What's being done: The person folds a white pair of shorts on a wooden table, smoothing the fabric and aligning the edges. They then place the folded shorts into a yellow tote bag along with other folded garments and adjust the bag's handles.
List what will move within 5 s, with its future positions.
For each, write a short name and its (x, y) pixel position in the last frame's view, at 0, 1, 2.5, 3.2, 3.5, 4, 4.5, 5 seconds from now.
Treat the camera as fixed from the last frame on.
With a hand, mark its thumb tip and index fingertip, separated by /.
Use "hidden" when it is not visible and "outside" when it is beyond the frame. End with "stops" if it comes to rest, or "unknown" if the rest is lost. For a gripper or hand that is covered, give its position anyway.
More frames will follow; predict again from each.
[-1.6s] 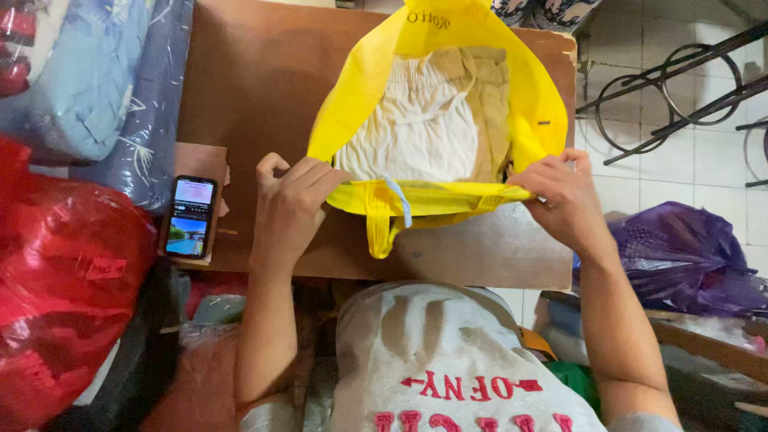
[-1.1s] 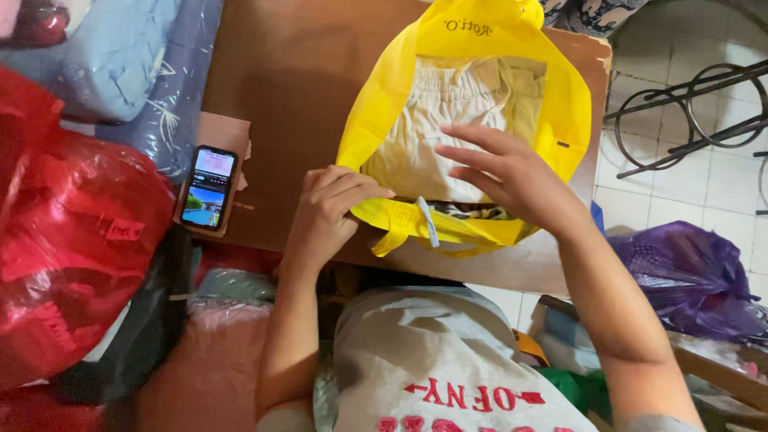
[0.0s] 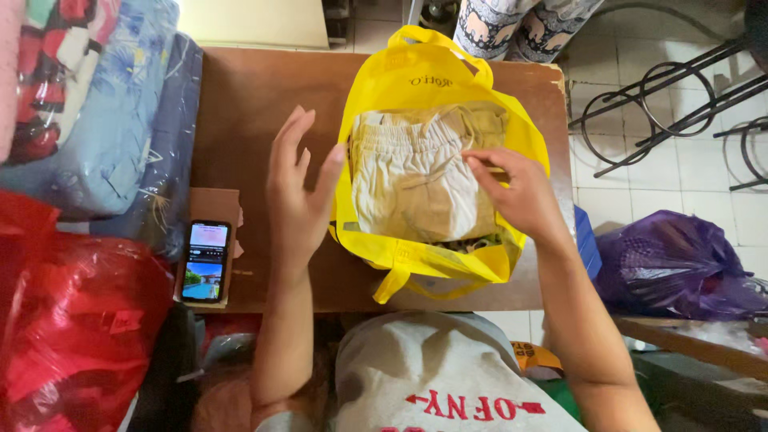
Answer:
yellow tote bag: (442, 168) (453, 171) (449, 170) (456, 159) (452, 167) (454, 167) (486, 179) (535, 189)
left hand: (336, 158)/(310, 125) (423, 146)/(415, 123) (336, 217)/(311, 198) (315, 217)/(313, 173) (315, 148)/(340, 124) (373, 175)/(376, 156) (320, 199)/(339, 174) (374, 167)/(347, 151)
right hand: (469, 170)/(463, 159) (488, 145)/(509, 115) (526, 217)/(521, 210) (536, 248)/(558, 224) (448, 281)/(493, 240) (466, 230)/(483, 207) (664, 226)/(635, 199) outside

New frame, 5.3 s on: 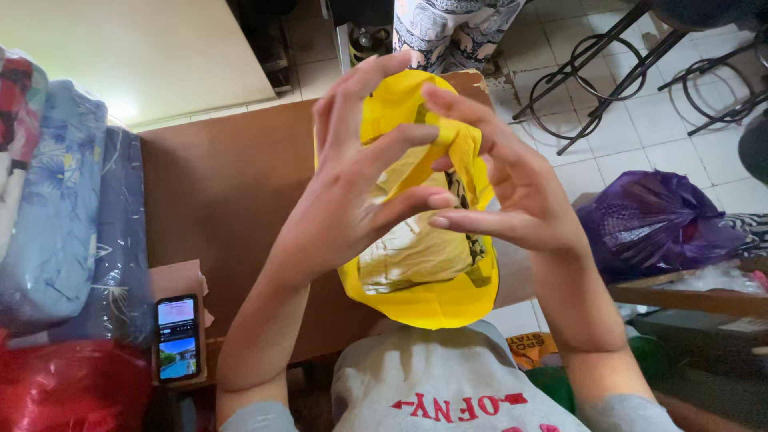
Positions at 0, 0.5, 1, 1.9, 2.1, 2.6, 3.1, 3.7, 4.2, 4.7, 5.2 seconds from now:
yellow tote bag: (410, 204) (402, 208) (387, 200) (394, 222) (390, 227) (398, 221) (390, 221) (390, 215) (386, 216) (382, 215) (377, 212)
left hand: (444, 194)/(423, 141) (353, 198)/(355, 193) (217, 203)/(250, 210) (370, 251)/(355, 199) (363, 254)/(358, 215) (375, 247)/(378, 215) (375, 242)/(392, 202) (375, 241)/(393, 207) (373, 241)/(393, 205) (369, 241)/(392, 205) (374, 247)/(394, 210)
right hand: (452, 187)/(459, 165) (456, 150)/(468, 84) (485, 250)/(492, 243) (395, 225)/(388, 180) (438, 201)/(438, 191) (587, 135)/(586, 114) (462, 202)/(502, 125) (490, 181)/(452, 167) (486, 191)/(479, 176) (456, 188)/(466, 172) (501, 141)/(477, 146)

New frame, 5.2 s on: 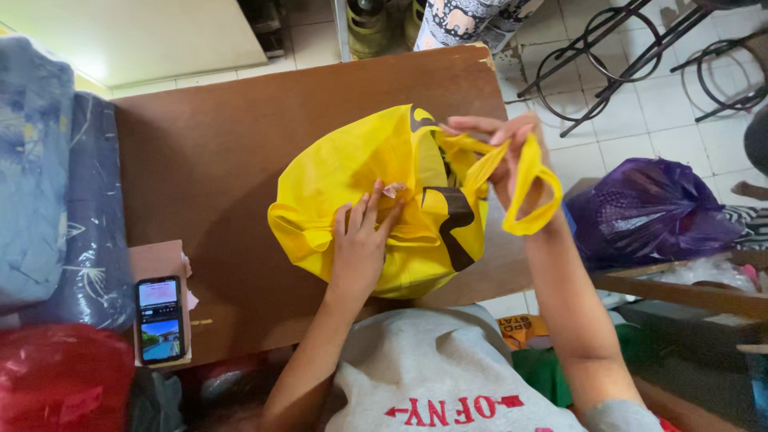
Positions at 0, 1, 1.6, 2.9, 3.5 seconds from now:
yellow tote bag: (382, 202) (366, 204) (358, 203) (386, 200) (392, 203)
left hand: (377, 237)/(399, 199) (423, 127)/(437, 121) (365, 224)/(324, 180) (329, 137)/(352, 152) (359, 151)/(373, 152)
right hand: (524, 135)/(496, 138) (359, 215)/(351, 180) (356, 181)/(336, 180) (387, 193)/(375, 200) (408, 168)/(406, 165)

